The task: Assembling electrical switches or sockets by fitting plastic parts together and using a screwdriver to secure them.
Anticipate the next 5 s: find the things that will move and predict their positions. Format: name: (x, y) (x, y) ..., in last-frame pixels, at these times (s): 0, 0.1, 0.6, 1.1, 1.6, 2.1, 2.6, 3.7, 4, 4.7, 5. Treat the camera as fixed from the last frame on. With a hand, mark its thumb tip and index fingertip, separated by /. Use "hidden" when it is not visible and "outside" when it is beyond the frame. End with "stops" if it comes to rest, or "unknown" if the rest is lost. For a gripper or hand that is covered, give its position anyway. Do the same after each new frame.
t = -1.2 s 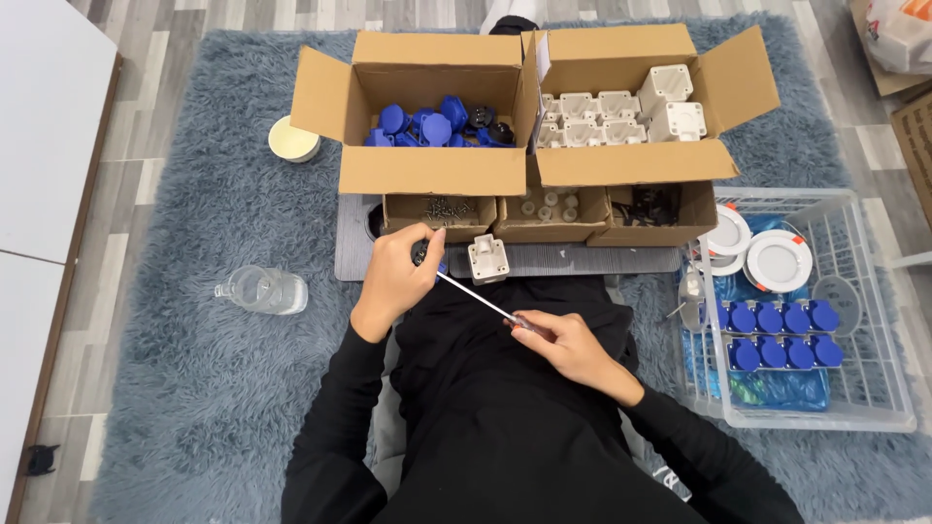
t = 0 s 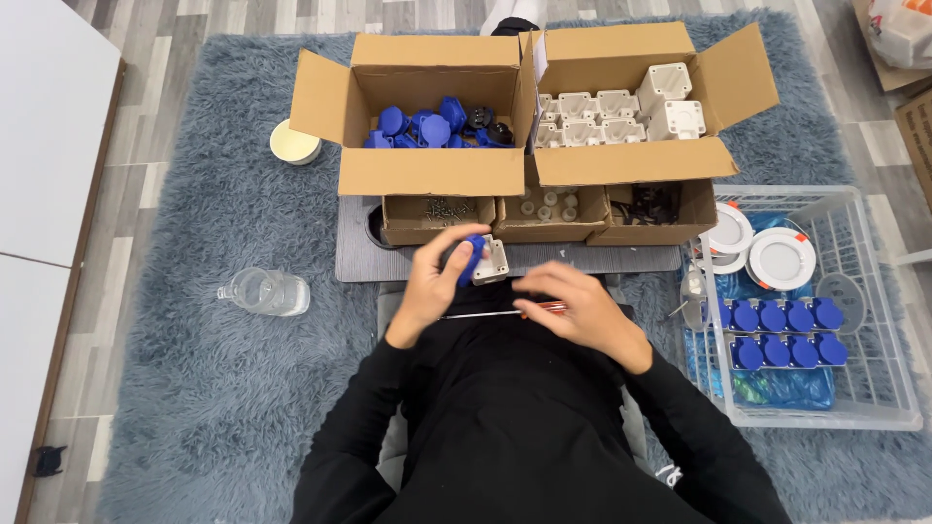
blue socket with flip lid: (470, 258) (482, 266) (491, 288) (506, 295) (496, 296) (495, 297) (502, 294) (493, 262) (496, 256) (468, 198) (438, 134)
left hand: (471, 242)/(490, 227) (475, 245)/(502, 237) (472, 252)/(508, 258) (484, 269)/(507, 303) (482, 264)/(507, 295) (469, 259)/(508, 268) (476, 258)/(507, 298) (518, 282)/(506, 238) (513, 284)/(503, 226) (481, 211)/(468, 175) (444, 149)/(427, 118)
right hand: (519, 307)/(514, 289) (507, 302)/(508, 266) (480, 306)/(486, 255) (548, 278)/(516, 278) (517, 321)/(507, 280) (481, 319)/(496, 269) (545, 286)/(520, 274) (510, 278)/(512, 226) (507, 269)/(511, 234) (520, 254)/(518, 224) (542, 243)/(543, 213)

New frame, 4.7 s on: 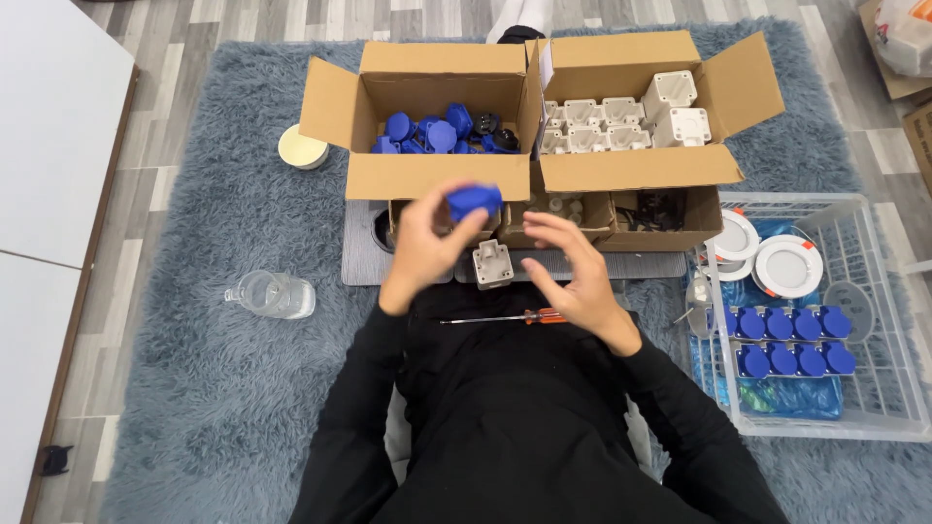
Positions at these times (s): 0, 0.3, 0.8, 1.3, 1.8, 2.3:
blue socket with flip lid: (473, 202) (445, 139) stops
left hand: (487, 216)/(474, 180) (451, 155)/(434, 124) (457, 281)/(453, 264) (507, 292)/(474, 252) (519, 298)/(490, 250) (511, 303)/(500, 255)
right hand: (524, 259)/(523, 229) (547, 248)/(548, 219) (591, 276)/(594, 255) (566, 284)/(567, 265) (533, 280)/(532, 278) (505, 281)/(500, 272)

